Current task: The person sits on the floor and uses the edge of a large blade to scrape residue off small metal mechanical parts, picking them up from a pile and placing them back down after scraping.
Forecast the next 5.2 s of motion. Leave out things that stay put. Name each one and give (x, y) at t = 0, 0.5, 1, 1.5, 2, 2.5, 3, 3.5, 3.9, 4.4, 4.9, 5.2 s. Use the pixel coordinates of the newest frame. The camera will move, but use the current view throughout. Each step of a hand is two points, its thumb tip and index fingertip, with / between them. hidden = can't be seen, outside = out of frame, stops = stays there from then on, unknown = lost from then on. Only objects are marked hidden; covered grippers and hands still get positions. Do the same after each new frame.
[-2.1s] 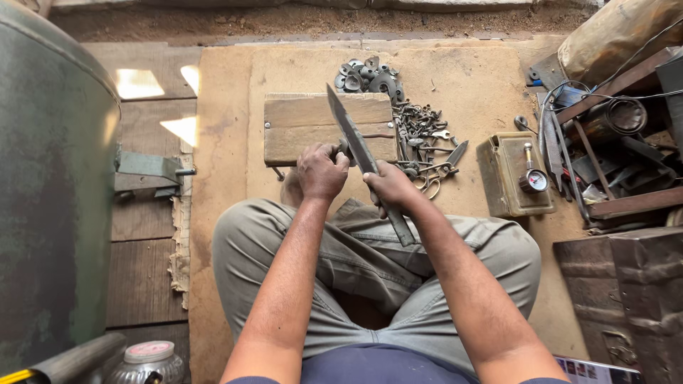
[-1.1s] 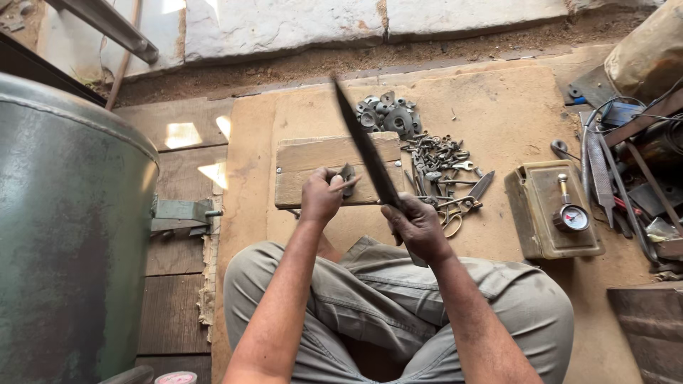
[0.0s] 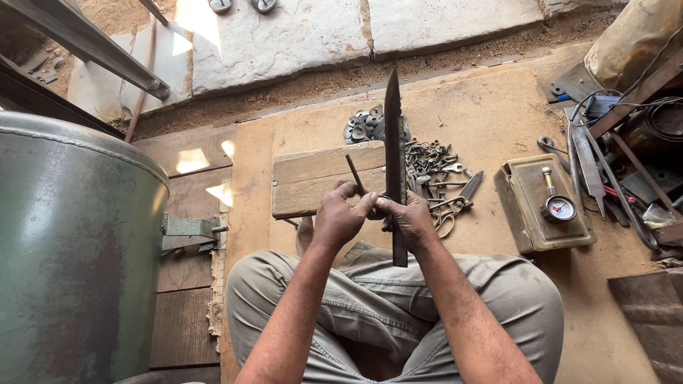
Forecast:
large pointed metal blade: (396, 167) (407, 167) (406, 173) (408, 175) (398, 178) (391, 171) (379, 179) (381, 179) (381, 188) (377, 197) (379, 198) (386, 190)
metal part with bent rod: (371, 206) (371, 196) (374, 206) (375, 204) (376, 204) (362, 202) (357, 211) (359, 208) (352, 210) (356, 226) (356, 220) (358, 215)
left hand: (372, 196)/(364, 197) (361, 190)/(365, 200) (369, 189)/(371, 198) (367, 212)/(376, 181) (378, 211)/(367, 200) (362, 197)/(356, 198) (345, 205)/(356, 210) (347, 206)/(352, 205) (335, 204)/(340, 201) (347, 227)/(349, 224) (347, 220)/(348, 215) (347, 215)/(350, 209)
right hand: (378, 199)/(381, 198) (386, 192)/(387, 191) (387, 192)/(384, 197) (387, 194)/(388, 195) (391, 190)/(382, 198) (381, 197)/(376, 202) (371, 204)/(369, 212) (372, 206)/(369, 209) (368, 212)/(368, 214) (368, 225)/(373, 225) (365, 222)/(379, 221) (366, 216)/(393, 212)

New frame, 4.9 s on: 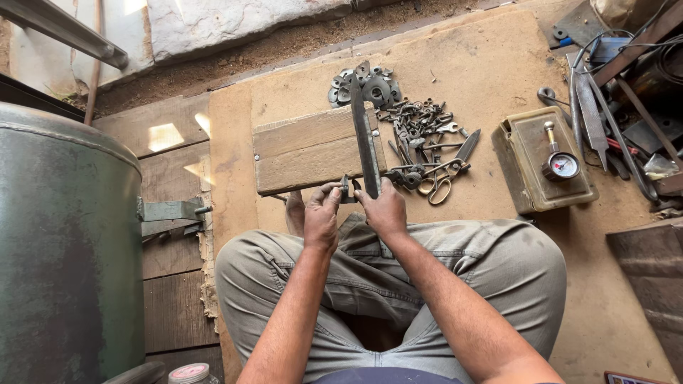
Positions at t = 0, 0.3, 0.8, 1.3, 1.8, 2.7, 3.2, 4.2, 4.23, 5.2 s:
large pointed metal blade: (369, 165) (377, 156) (375, 155) (372, 142) (362, 146) (369, 142) (368, 150) (375, 148) (375, 148) (366, 145)
metal part with bent rod: (347, 191) (348, 185) (345, 176) (342, 176) (343, 178) (341, 150) (344, 151) (342, 146) (343, 146) (345, 164)
left hand: (337, 191)/(338, 186) (337, 185)/(339, 179) (330, 173)/(333, 169) (328, 173)/(331, 170) (331, 173)/(334, 175) (349, 161)/(338, 131) (342, 154)/(340, 133) (351, 156)/(338, 154) (349, 158)/(339, 155) (344, 159)/(340, 159)
right hand: (356, 192)/(371, 190) (357, 186)/(385, 179) (355, 181)/(383, 178) (354, 170)/(370, 174) (352, 178)/(352, 177) (369, 170)/(371, 160) (368, 174)/(368, 164) (372, 171)/(372, 163) (372, 170)/(372, 164) (366, 172)/(368, 164)

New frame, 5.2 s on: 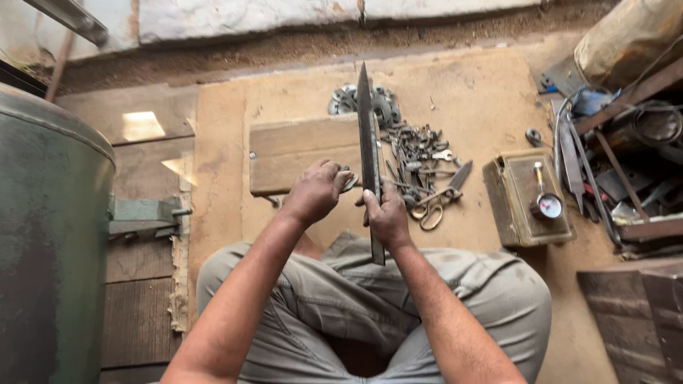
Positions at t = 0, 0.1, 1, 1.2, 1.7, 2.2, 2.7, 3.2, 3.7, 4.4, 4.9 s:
large pointed metal blade: (369, 163) (369, 163) (380, 157) (388, 159) (374, 159) (361, 166) (365, 175) (366, 196) (367, 189) (365, 199) (367, 203)
metal part with bent rod: (346, 180) (345, 180) (334, 184) (349, 169) (341, 162) (344, 162) (350, 164) (354, 166) (350, 169) (343, 172) (345, 171)
left hand: (346, 176)/(341, 175) (345, 176)/(342, 173) (335, 192)/(335, 180) (339, 174)/(344, 158) (335, 175)/(329, 136) (343, 164)/(341, 160) (350, 169)/(349, 156) (355, 169)/(352, 157) (339, 164)/(337, 168) (347, 158)/(343, 162) (346, 158)/(347, 154)
right hand: (366, 191)/(368, 183) (367, 193)/(368, 179) (377, 185)/(377, 172) (382, 183)/(382, 170) (372, 185)/(372, 173) (362, 195)/(373, 163) (362, 198)/(379, 159) (358, 215)/(381, 178) (365, 214)/(382, 175) (362, 213)/(377, 175) (363, 214)/(376, 177)

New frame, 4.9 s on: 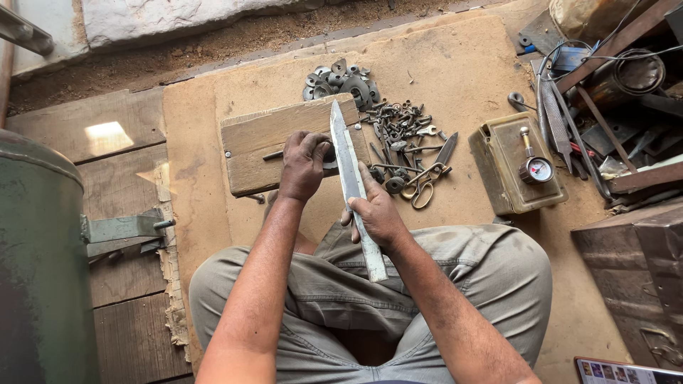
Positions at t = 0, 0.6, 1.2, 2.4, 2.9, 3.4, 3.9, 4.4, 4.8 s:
large pointed metal blade: (354, 190) (353, 190) (351, 195) (334, 168) (344, 193) (331, 171) (349, 202) (338, 184) (326, 171)
metal part with bent rod: (328, 159) (327, 163) (322, 166) (319, 166) stops
left hand: (327, 145)/(327, 141) (325, 159)/(321, 152) (319, 162)/(315, 157) (315, 160)/(311, 157) (312, 157)/(311, 155) (310, 157)/(310, 154) (308, 157)/(306, 158) stops
right hand: (352, 202)/(361, 162) (354, 204)/(360, 163) (352, 208)/(353, 159) (336, 183)/(336, 138) (348, 205)/(344, 156) (336, 184)/(334, 139) (349, 214)/(346, 165) (343, 195)/(331, 148) (330, 181)/(320, 138)

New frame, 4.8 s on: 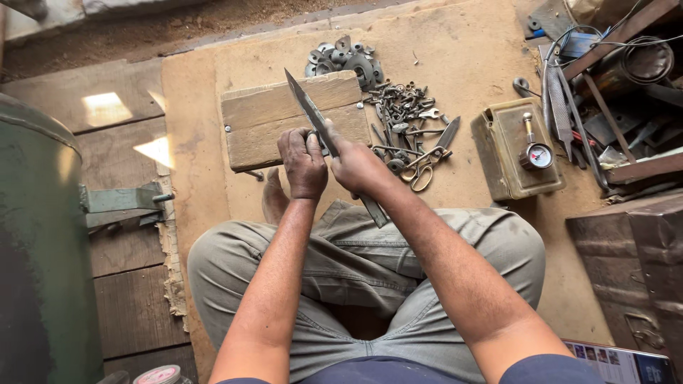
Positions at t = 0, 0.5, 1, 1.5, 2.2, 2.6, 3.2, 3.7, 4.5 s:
large pointed metal blade: (333, 148) (350, 138) (338, 112) (345, 123) (352, 150) (350, 149) (357, 140) (355, 122) (381, 116)
metal part with bent rod: (320, 142) (332, 134) (330, 119) (316, 121) (329, 134) (327, 131) (327, 138) (325, 119) (353, 142)
left hand: (312, 137)/(310, 135) (331, 132)/(328, 119) (322, 119)/(315, 109) (324, 127)/(318, 126) (332, 138)/(325, 126) (314, 134)/(300, 109) (319, 120)/(316, 134) (320, 107)/(318, 114) (349, 127)/(346, 137)
right hand: (336, 158)/(328, 116) (354, 170)/(358, 162) (344, 151)/(352, 136) (347, 156)/(357, 164) (353, 171)/(357, 176) (353, 171)/(357, 176) (357, 165)/(357, 163) (358, 157)/(358, 151) (367, 142)/(374, 132)

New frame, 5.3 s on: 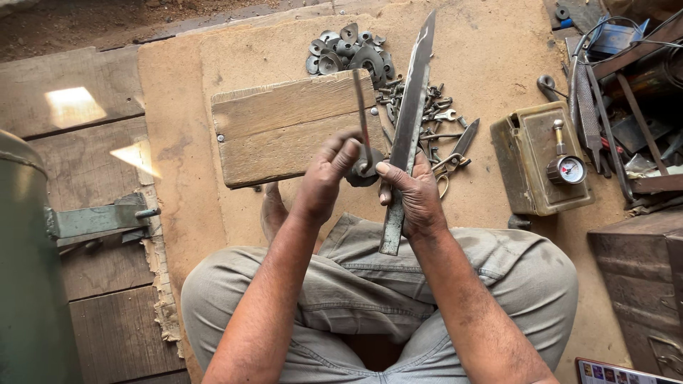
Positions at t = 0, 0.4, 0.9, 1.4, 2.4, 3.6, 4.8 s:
large pointed metal blade: (407, 135) (386, 138) (374, 125) (402, 112) (366, 180) (377, 231) (370, 185)
metal part with bent rod: (364, 166) (335, 146) (328, 148) (337, 161) (341, 200) (349, 286) (328, 256)
left hand: (352, 145)/(365, 136) (317, 129)/(341, 122) (301, 122)/(333, 139) (324, 122)/(353, 151) (338, 167)/(359, 196) (350, 310)/(358, 245) (316, 254)/(333, 237)
right hand: (381, 165)/(393, 152) (371, 167)/(377, 163) (370, 172)/(370, 166) (382, 165)/(389, 157) (369, 225)/(374, 187) (395, 301)/(392, 289) (372, 251)/(366, 257)

